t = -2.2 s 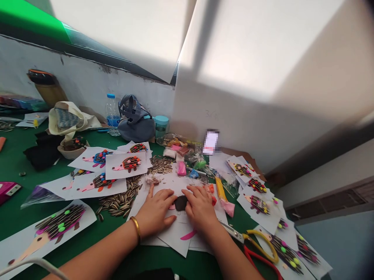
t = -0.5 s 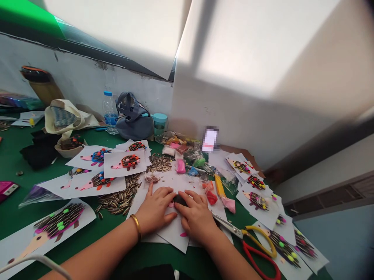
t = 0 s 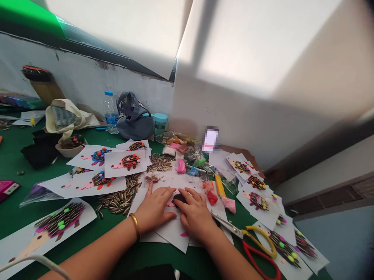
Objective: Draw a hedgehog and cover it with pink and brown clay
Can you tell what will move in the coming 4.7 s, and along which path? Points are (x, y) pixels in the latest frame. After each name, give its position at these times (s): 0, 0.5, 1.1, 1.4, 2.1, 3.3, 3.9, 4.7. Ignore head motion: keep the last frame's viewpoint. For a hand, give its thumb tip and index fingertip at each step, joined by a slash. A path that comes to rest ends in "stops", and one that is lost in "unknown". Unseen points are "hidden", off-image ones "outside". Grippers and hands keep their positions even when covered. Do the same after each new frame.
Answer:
right hand: (183, 214)/(174, 202) (182, 208)/(173, 197) (191, 203)/(184, 192) (192, 202)/(187, 193) (200, 215)/(191, 202) (197, 211)/(189, 200) (195, 219)/(186, 205) (187, 221)/(180, 208)

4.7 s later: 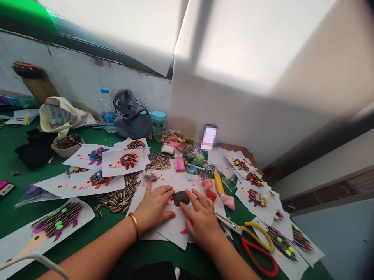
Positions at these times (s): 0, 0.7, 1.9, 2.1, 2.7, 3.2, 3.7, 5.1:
right hand: (186, 218)/(179, 205) (182, 218)/(175, 205) (192, 213)/(185, 201) (189, 214)/(183, 201) (183, 212)/(178, 200) (191, 209)/(187, 199) (193, 208)/(189, 200) (184, 216)/(180, 206)

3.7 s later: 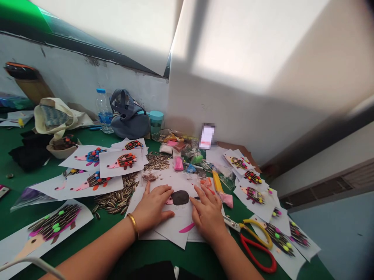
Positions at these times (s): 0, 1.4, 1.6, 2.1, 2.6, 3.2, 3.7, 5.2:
right hand: (192, 207)/(188, 200) (183, 215)/(178, 206) (181, 217)/(176, 206) (180, 214)/(179, 201) (177, 211)/(178, 194) (172, 213)/(173, 197) (174, 208)/(176, 195) (171, 210)/(172, 196)

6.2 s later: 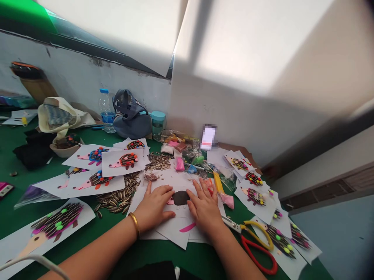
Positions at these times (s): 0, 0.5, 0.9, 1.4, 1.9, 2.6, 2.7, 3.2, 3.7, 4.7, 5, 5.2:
small dark clay piece: hidden hidden hidden (200, 197) (198, 199) (181, 208) (181, 209) (181, 208) (181, 210) (180, 213) (181, 211) (181, 209)
left hand: (173, 212)/(176, 193) (173, 213)/(176, 193) (174, 211)/(176, 193) (173, 212)/(177, 193) (173, 212)/(177, 192) (180, 208)/(181, 210) (180, 209)/(180, 211) (180, 208)/(183, 211) (179, 213)/(179, 205) (181, 218)/(182, 208) (179, 214)/(184, 210) (179, 212)/(185, 209)
right hand: (187, 202)/(186, 192) (186, 207)/(184, 200) (182, 209)/(180, 200) (210, 192)/(204, 184) (201, 198)/(199, 200) (182, 211)/(180, 212) (182, 211)/(181, 212) (184, 212)/(182, 214) (181, 214)/(179, 209) (182, 216)/(180, 216) (184, 212)/(182, 214) (184, 210)/(182, 210)

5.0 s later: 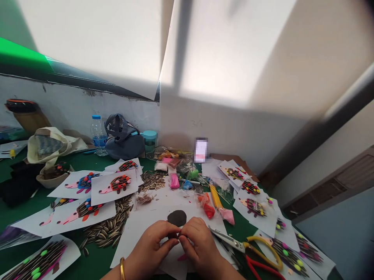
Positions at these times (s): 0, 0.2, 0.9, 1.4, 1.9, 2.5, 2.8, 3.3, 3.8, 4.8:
small dark clay piece: (178, 236) (178, 234) (176, 230) (177, 230) (175, 223) (176, 226) (184, 231) (177, 227) (179, 228) (179, 230)
left hand: (176, 239)/(181, 235) (175, 237)/(182, 234) (173, 234)/(179, 229) (172, 231)/(177, 228) (169, 225)/(175, 220) (170, 227)/(175, 224) (171, 228)/(173, 231) (173, 230)/(176, 227) (172, 229)/(177, 225) (173, 230)/(177, 230)
right hand: (181, 238)/(179, 240) (181, 234)/(179, 235) (183, 232)/(176, 230) (180, 236)/(177, 233) (187, 228)/(177, 223) (185, 229)/(179, 228) (184, 230)/(186, 237) (182, 233)/(178, 231) (184, 232)/(182, 232) (182, 233)/(179, 234)

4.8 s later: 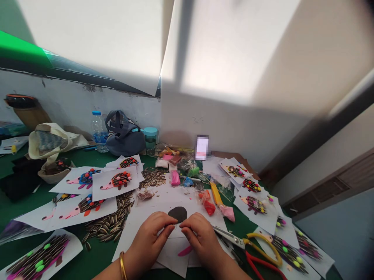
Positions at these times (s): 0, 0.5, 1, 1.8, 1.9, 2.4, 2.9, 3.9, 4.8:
white card with hedgehog drawing: (178, 229) (178, 229) (178, 229) (178, 229) (178, 229) (178, 229) (178, 229) (174, 229) (176, 236)
flat dark brown clay oval: (178, 214) (178, 214) (178, 214) (178, 214) (178, 214) (178, 214) (178, 214) (175, 218) (175, 226)
small dark clay piece: (179, 226) (183, 226) (197, 210) (199, 210) (198, 211) (191, 218) stops
small dark clay piece: (175, 225) (175, 227) (175, 227) (173, 220) (172, 219) hidden hidden hidden (156, 244)
blank white paper sheet: (174, 257) (174, 257) (174, 257) (174, 257) (174, 257) (174, 257) (174, 257) (174, 259) (176, 271)
left hand: (174, 226)/(178, 226) (174, 228)/(176, 229) (175, 228)/(175, 227) (171, 222)/(173, 221) (170, 221)/(172, 220) (160, 208)/(161, 210) (157, 211)/(161, 205) (171, 245)/(175, 206) (163, 220)/(169, 211)
right hand: (183, 229)/(180, 230) (185, 226)/(184, 230) (199, 211)/(196, 211) (206, 210)/(199, 205) (205, 211)/(197, 205) (201, 217)/(191, 211) (200, 220)/(189, 210) (203, 224)/(190, 204) (201, 226)/(187, 205)

